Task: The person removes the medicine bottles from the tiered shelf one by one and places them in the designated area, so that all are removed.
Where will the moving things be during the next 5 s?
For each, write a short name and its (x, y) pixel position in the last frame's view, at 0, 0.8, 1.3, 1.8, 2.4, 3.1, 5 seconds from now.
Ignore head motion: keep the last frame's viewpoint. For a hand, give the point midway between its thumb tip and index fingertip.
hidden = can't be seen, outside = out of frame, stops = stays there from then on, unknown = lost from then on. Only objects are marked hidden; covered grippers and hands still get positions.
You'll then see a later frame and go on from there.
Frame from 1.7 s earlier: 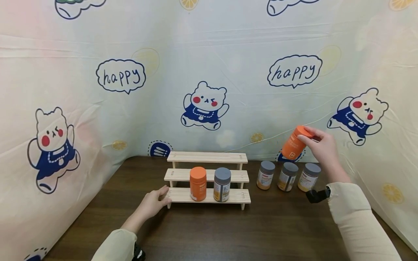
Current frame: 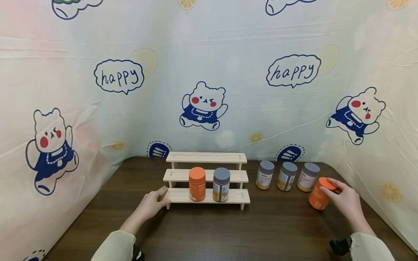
right hand: (319, 184) (320, 185) (321, 175) (302, 157) (260, 153) (227, 164) (215, 177)

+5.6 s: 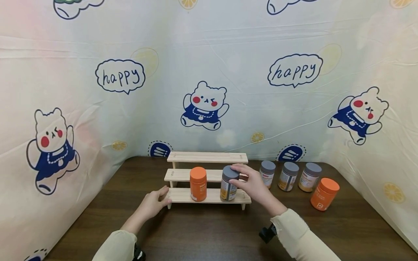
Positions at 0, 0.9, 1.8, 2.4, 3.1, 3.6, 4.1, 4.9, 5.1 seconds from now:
gray-capped medicine bottle: (229, 183) (260, 177) (290, 187) (295, 192) stops
right hand: (224, 174) (258, 168) (289, 178) (292, 183) (293, 184) (294, 183) (294, 183) (287, 167) (280, 165)

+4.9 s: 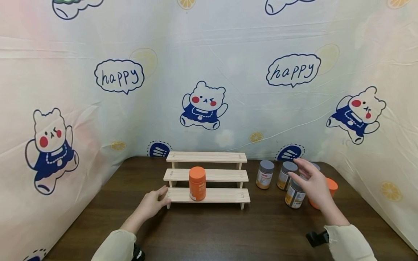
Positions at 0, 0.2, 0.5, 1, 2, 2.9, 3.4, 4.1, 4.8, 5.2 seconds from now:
slim orange medicine bottle: (197, 183) (197, 183) (197, 183) (197, 183) (197, 183) (197, 184) (198, 184) (208, 180) (238, 179) (254, 178)
right hand: (286, 167) (278, 164) (264, 162) (236, 161) (193, 173) (189, 176) (190, 176) (201, 172) (234, 170) (251, 170)

